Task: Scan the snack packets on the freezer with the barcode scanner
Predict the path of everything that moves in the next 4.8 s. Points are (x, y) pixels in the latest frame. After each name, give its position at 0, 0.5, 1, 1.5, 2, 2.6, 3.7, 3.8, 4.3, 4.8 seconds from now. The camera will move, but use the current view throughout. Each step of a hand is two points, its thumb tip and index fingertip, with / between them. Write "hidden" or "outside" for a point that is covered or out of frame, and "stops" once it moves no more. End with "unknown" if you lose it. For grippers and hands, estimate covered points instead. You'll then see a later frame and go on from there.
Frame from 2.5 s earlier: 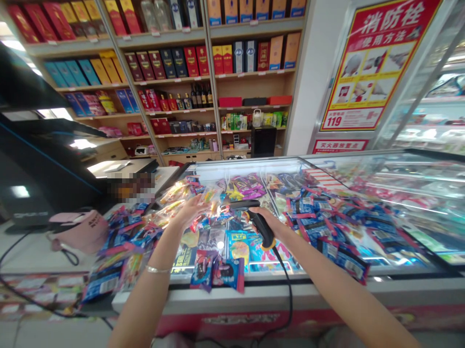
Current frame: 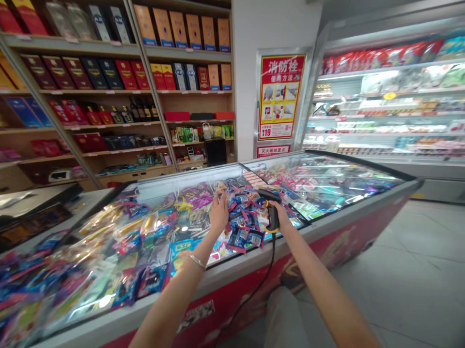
black and yellow barcode scanner: (272, 205) (270, 202) (270, 201) (273, 201) (201, 207) (196, 216) (186, 227) stops
clear yellow snack packet: hidden hidden hidden hidden (142, 226) (136, 227) (145, 220) (147, 219) (142, 215) (142, 214)
left hand: (226, 201)/(225, 192) (234, 200)/(229, 192) (233, 202)/(233, 193) (223, 195)/(221, 186) (141, 210)/(143, 201) (150, 238)/(163, 218) unknown
right hand: (269, 201)/(266, 204) (268, 197)/(264, 199) (268, 197)/(264, 199) (269, 195)/(266, 197) (199, 200)/(194, 206) (191, 210)/(189, 215) (175, 227)/(176, 231) stops

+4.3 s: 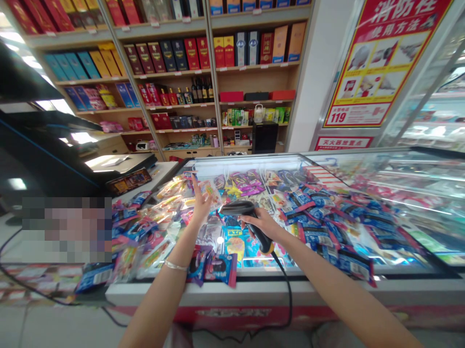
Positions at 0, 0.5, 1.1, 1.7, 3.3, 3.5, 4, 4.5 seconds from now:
black and yellow barcode scanner: (251, 218) (251, 217) (254, 211) (387, 218) (276, 198) (257, 205) (258, 211) (257, 214)
clear yellow snack packet: (208, 193) (208, 193) (249, 190) (292, 186) hidden hidden hidden hidden
right hand: (241, 217)/(242, 224) (241, 216)/(242, 220) (248, 206)/(246, 210) (387, 206)/(370, 207) (272, 191)/(267, 197) (252, 198)/(251, 205) (253, 202)/(251, 209) (249, 209)/(248, 213)

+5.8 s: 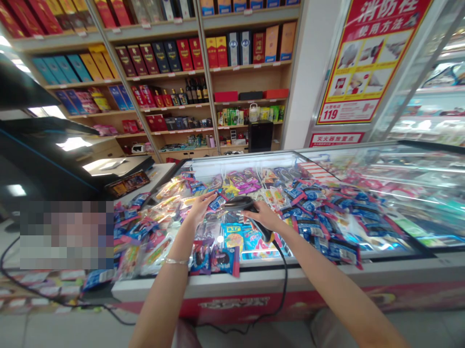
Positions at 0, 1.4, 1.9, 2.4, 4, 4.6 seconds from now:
left hand: (218, 195)/(218, 190) (219, 204)/(222, 198) (223, 204)/(225, 195) (221, 204)/(225, 194) (222, 205)/(228, 195) (224, 202)/(229, 198)

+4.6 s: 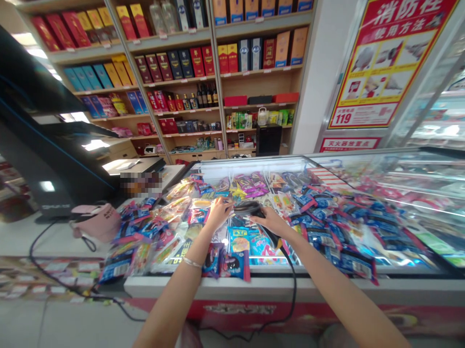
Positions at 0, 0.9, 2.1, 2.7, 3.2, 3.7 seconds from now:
black and yellow barcode scanner: (256, 214) (258, 215) (259, 213) (317, 202) (396, 239) (387, 235)
blue and pink snack packet: (229, 206) (226, 208) (226, 201) (247, 191) (315, 208) (309, 207)
left hand: (231, 205)/(236, 202) (233, 213)/(234, 202) (231, 204)/(233, 192) (253, 194)/(255, 183) (323, 220)/(318, 204) (325, 224)/(318, 203)
right hand: (248, 218)/(252, 224) (249, 218)/(252, 222) (250, 215)/(254, 219) (310, 195)/(305, 199) (391, 228)/(376, 229) (382, 226)/(377, 230)

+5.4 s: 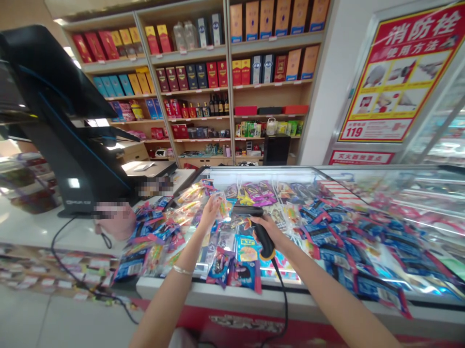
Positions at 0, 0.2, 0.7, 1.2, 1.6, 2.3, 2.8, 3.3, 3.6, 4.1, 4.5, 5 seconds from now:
black and yellow barcode scanner: (257, 224) (258, 223) (257, 223) (257, 223) (257, 222) (257, 225) (263, 219) (264, 220) (265, 219) (254, 223) (254, 227) (253, 229)
clear yellow snack packet: (219, 206) (223, 208) (229, 215) (229, 215) (228, 215) (230, 216) (228, 218) (224, 214) (220, 209) (220, 216) (222, 222) (222, 222)
left hand: (219, 200)/(220, 194) (226, 205)/(225, 199) (230, 210)/(231, 208) (231, 210)/(232, 208) (230, 211)/(231, 208) (231, 215)/(232, 213) (231, 228)/(235, 209) (220, 226)/(225, 208) (220, 216)/(218, 202) (220, 211)/(216, 202) (221, 214)/(221, 207) (221, 215)/(222, 207)
right hand: (251, 218)/(248, 222) (250, 217)/(248, 222) (252, 215)/(249, 220) (252, 215)/(249, 220) (252, 215)/(250, 219) (252, 216)/(249, 222) (255, 214)/(254, 219) (257, 215)/(255, 219) (257, 214)/(255, 217) (251, 232)/(255, 233) (253, 236)/(258, 237) (253, 238)/(259, 238)

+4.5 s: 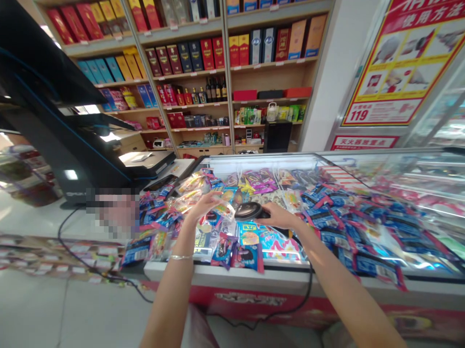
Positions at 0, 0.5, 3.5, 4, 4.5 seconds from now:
black and yellow barcode scanner: (256, 213) (255, 214) hidden (366, 204) (268, 207)
blue and pink snack packet: hidden hidden (224, 199) (224, 199) (229, 190)
left hand: (222, 202)/(222, 195) (222, 202)/(223, 194) (171, 169)/(170, 164) (207, 211)/(214, 201) (232, 184)/(232, 185)

